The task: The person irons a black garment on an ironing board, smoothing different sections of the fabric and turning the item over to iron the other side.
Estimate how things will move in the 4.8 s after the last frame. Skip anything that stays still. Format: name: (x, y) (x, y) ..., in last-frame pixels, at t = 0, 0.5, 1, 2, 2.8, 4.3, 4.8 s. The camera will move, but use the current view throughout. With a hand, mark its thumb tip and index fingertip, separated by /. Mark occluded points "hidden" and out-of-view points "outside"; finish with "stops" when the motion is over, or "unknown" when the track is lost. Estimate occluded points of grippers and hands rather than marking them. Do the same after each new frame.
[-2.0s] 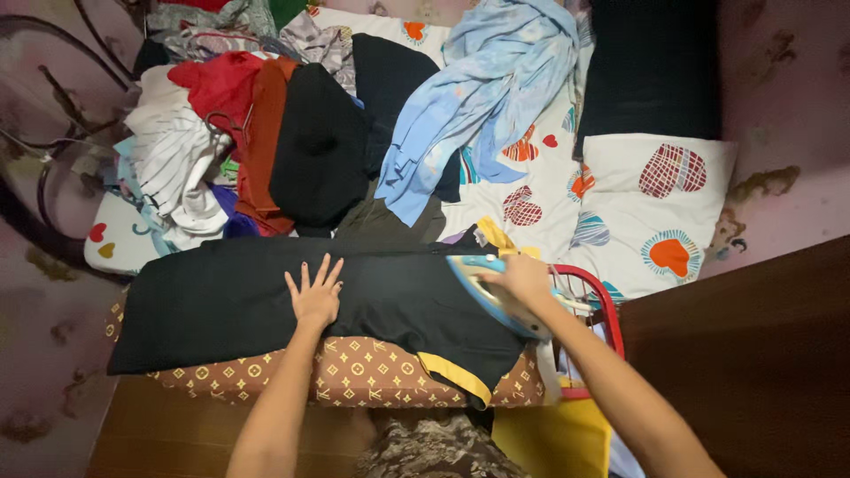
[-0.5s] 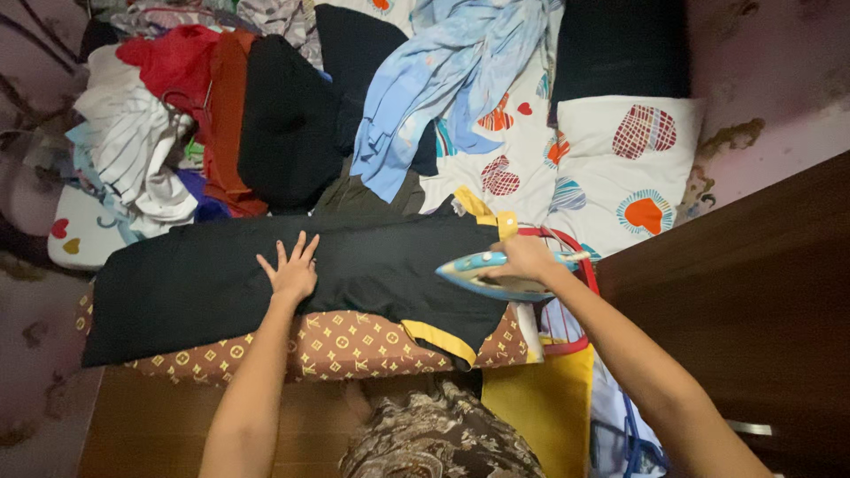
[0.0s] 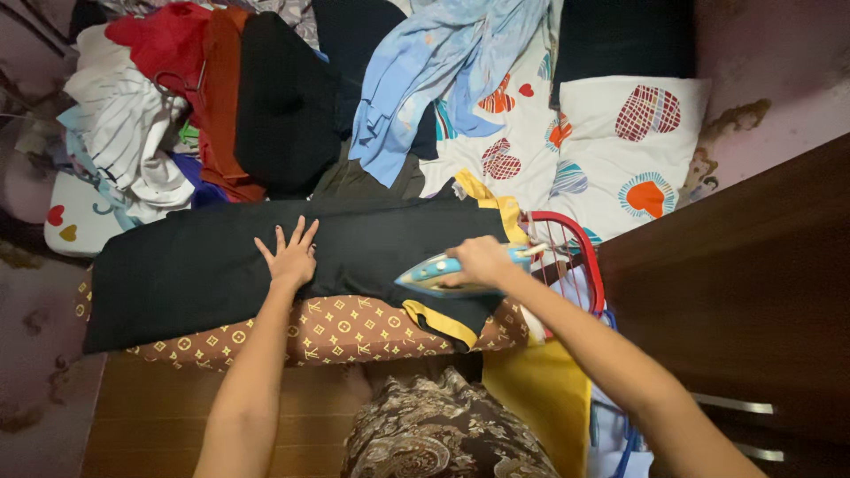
blue and white clothes iron: (454, 276) (437, 270) (477, 272) (443, 254) (419, 245) (514, 255) (470, 257)
left hand: (311, 247)/(314, 222) (311, 248)/(314, 222) (310, 246)/(313, 219) (400, 300)/(397, 309) (397, 305)/(397, 310) (377, 291)/(362, 301) (399, 304)/(391, 311)
right hand: (443, 288)/(452, 263) (420, 294)/(424, 265) (466, 284)/(474, 256) (420, 255)/(442, 236) (392, 245)/(412, 230) (496, 241)/(518, 229) (458, 268)/(469, 243)

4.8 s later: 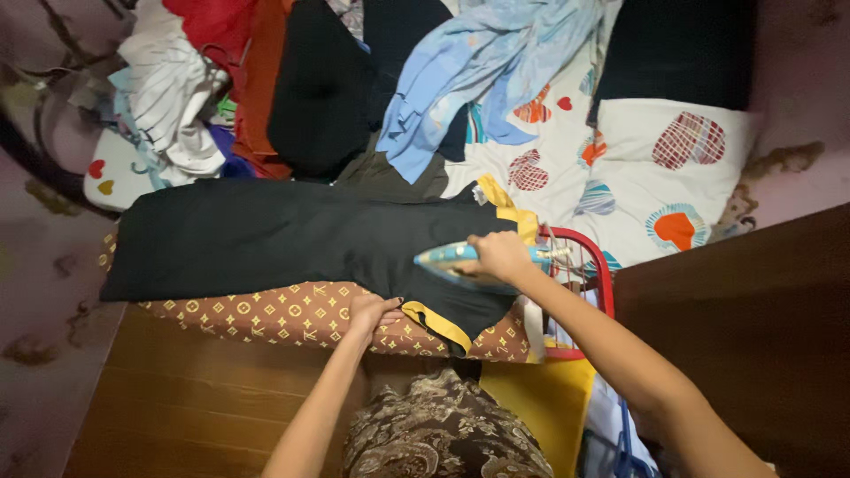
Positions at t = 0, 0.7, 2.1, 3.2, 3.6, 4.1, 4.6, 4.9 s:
blue and white clothes iron: (473, 263) (479, 287) (632, 135) (534, 242) (515, 261) (537, 216) (515, 261) (501, 258)
black garment with yellow trim: (319, 242) (323, 249) (352, 232) (339, 225) (331, 232) (332, 237) (331, 233) (327, 230)
left hand: (397, 300)/(388, 306) (391, 295)/(394, 301) (516, 206)/(508, 193) (446, 297)/(431, 296) (446, 284)/(435, 283) (444, 283)/(429, 273) (439, 285)/(434, 268) (433, 287)/(427, 272)
right hand: (459, 272)/(475, 248) (469, 302)/(475, 276) (636, 129)/(659, 129) (531, 243)/(547, 225) (508, 260)/(524, 242) (530, 214)/(548, 193) (500, 255)/(519, 239) (485, 253)/(504, 237)

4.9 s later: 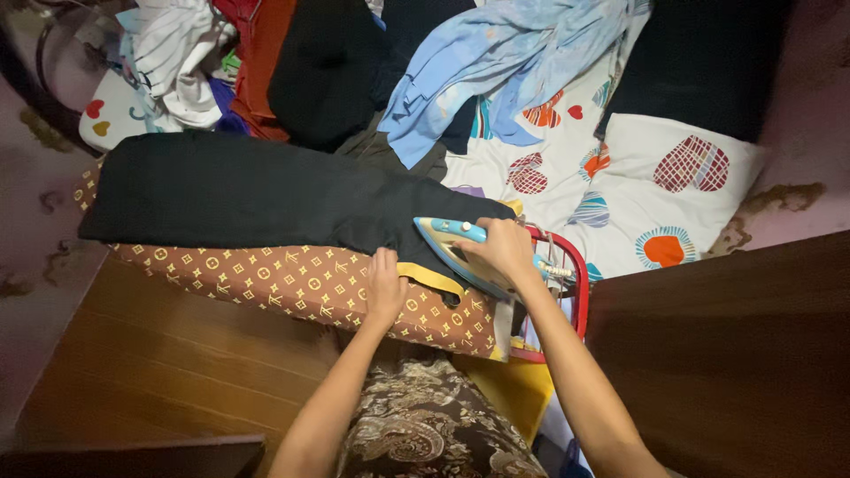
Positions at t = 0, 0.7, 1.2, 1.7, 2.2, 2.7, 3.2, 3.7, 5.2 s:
blue and white clothes iron: (470, 254) (458, 276) (443, 285) (459, 283) (455, 278) (436, 268) (427, 265) (422, 261) (434, 282)
black garment with yellow trim: (299, 202) (280, 195) (274, 193) (282, 194) (290, 193) (292, 192) (293, 188) (292, 193) (284, 197)
left hand: (400, 274)/(396, 258) (360, 249)/(362, 245) (359, 240)/(360, 237) (368, 229)/(367, 225) (367, 238)/(370, 232) (363, 238)/(364, 236) (343, 233)/(345, 230) (369, 288)/(363, 294) (336, 231)/(331, 242)
right hand: (454, 246)/(476, 233) (447, 281)/(462, 260) (432, 298)/(442, 276) (442, 285)/(460, 266) (436, 273)/(459, 261) (417, 262)/(441, 253) (407, 261)/(433, 252) (400, 254)/(428, 246) (417, 292)/(432, 270)

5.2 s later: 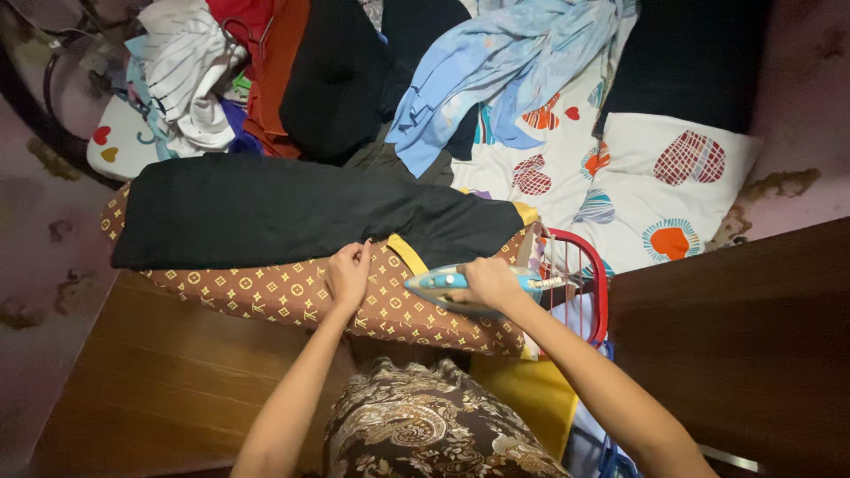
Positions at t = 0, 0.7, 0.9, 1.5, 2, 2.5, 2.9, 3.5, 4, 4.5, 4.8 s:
blue and white clothes iron: (465, 288) (455, 252) (435, 255) (433, 258) (443, 262) (435, 269) (449, 279) (504, 300) (567, 237) (577, 225) (578, 221)
black garment with yellow trim: (316, 212) (320, 207) (322, 206) (317, 206) (322, 206) (327, 212) (324, 214) (331, 208) (330, 212) (337, 215) (348, 221)
left hand: (369, 243)/(363, 254) (353, 242)/(351, 257) (347, 247)/(346, 262) (343, 245)/(342, 257) (343, 246)/(344, 259) (356, 244)/(354, 257) (358, 249)/(358, 263) (406, 271)/(403, 282) (440, 293)/(442, 295) (455, 299)/(452, 305) (491, 332)/(490, 333)
right hand: (449, 299)/(461, 276) (437, 247)/(454, 231) (414, 251)/(433, 237) (406, 252)/(428, 239) (416, 256)/(443, 244) (412, 264)/(438, 252) (427, 272)/(452, 261) (484, 290)/(510, 277) (573, 243)/(576, 229) (580, 221)/(590, 209) (580, 216)/(591, 200)

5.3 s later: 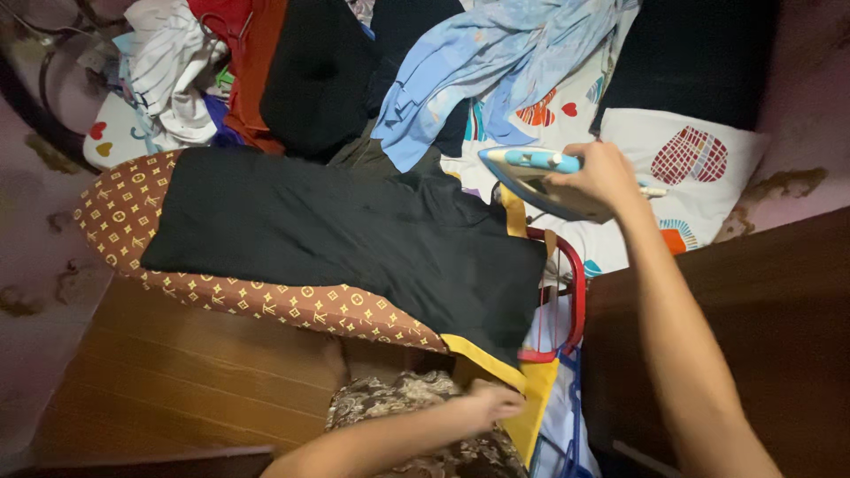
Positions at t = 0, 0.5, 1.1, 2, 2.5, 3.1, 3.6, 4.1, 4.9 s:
blue and white clothes iron: (547, 182) (454, 230) (378, 238) (423, 238) (325, 215) (448, 240) (345, 228) (397, 254) (386, 253)
black garment with yellow trim: (352, 239) (350, 233) (337, 223) (331, 231) (320, 223) (323, 228) (323, 226) (320, 209) (320, 209)
left hand: (522, 398)/(517, 397) (215, 264)/(179, 275) (146, 239)/(109, 246) (171, 164)/(164, 164) (146, 169)/(140, 166) (148, 178)/(132, 179) (128, 237)/(121, 229) (177, 224)/(158, 212) (238, 248)/(231, 225)
right hand: (550, 180)/(563, 160) (460, 236)/(466, 208) (363, 238)/(385, 222) (413, 237)/(435, 222) (304, 217)/(332, 203) (439, 241)/(462, 225) (322, 231)/(356, 216) (376, 269)/(401, 247) (365, 265)/(388, 241)

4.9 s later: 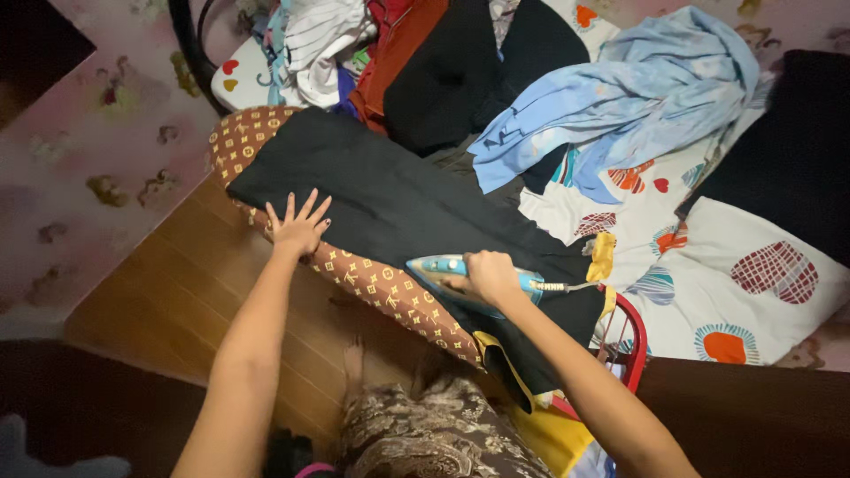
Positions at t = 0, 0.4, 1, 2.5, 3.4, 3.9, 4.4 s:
blue and white clothes iron: (466, 281) (469, 278) (492, 295) (556, 286) (432, 212) (478, 236) (447, 215)
left hand: (326, 222)/(327, 198) (329, 215)/(331, 190) (329, 210)/(332, 187) (328, 208)/(332, 186) (335, 191)/(329, 163) (317, 195)/(298, 159) (299, 212)/(273, 207)
right hand: (444, 286)/(471, 270) (447, 286)/(473, 272) (470, 307)/(495, 292) (542, 270)/(572, 274) (411, 202)/(439, 201) (458, 221)/(487, 217) (424, 207)/(457, 199)

